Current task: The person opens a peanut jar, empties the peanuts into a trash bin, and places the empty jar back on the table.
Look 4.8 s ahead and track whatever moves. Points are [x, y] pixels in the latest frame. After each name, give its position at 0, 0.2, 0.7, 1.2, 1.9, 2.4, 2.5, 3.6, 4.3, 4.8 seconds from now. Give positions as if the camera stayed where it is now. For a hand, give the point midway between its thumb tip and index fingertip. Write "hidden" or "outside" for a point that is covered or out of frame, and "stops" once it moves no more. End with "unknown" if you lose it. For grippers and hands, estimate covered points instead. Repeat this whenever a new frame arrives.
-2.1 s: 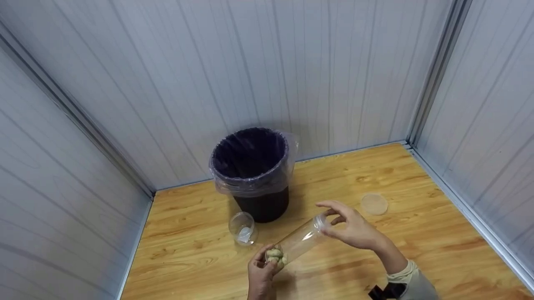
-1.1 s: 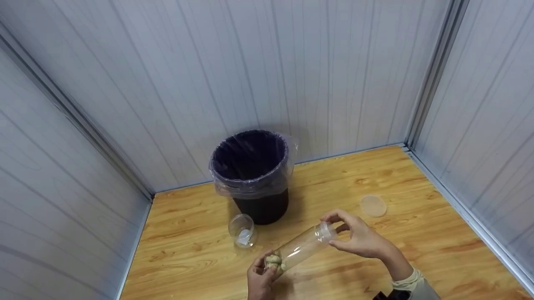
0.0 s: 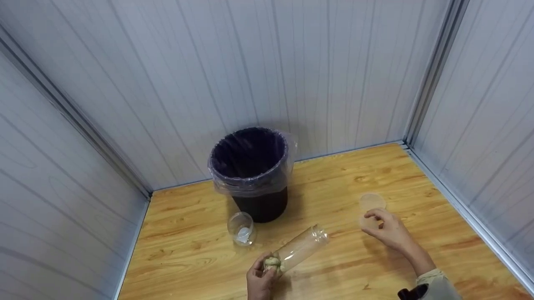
tall clear plastic jar: [296, 250] [296, 250] [297, 251] [298, 252] [299, 253] [300, 254] [300, 254] [299, 259] [296, 260] [288, 257]
small translucent screw lid: [369, 223] [375, 224] [383, 226] [385, 229] [386, 231] stops
left hand: [271, 258] [271, 258] [271, 259] [272, 260] [273, 260] [274, 261] [273, 261] [274, 266] [271, 268] [263, 268]
right hand: [360, 222] [366, 221] [375, 221] [377, 224] [378, 228] [379, 219] [377, 216] [295, 173] [272, 171] [271, 169]

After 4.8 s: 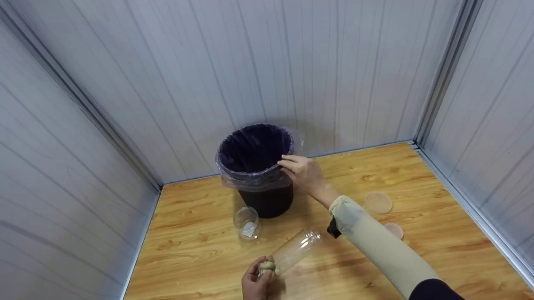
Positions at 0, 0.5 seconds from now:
tall clear plastic jar: [291, 252] [268, 229]
left hand: [266, 261] [246, 247]

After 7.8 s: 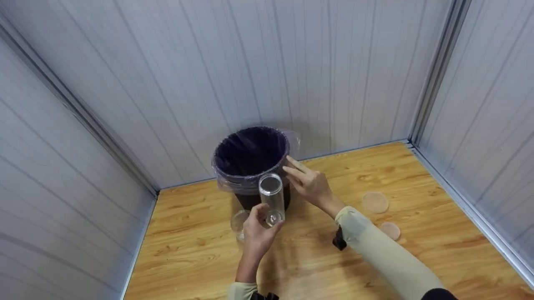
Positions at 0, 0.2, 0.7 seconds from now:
tall clear plastic jar: [272, 201] [272, 206] [278, 212]
left hand: [272, 211] [275, 214] [280, 219]
right hand: [283, 170] [295, 177] [311, 191]

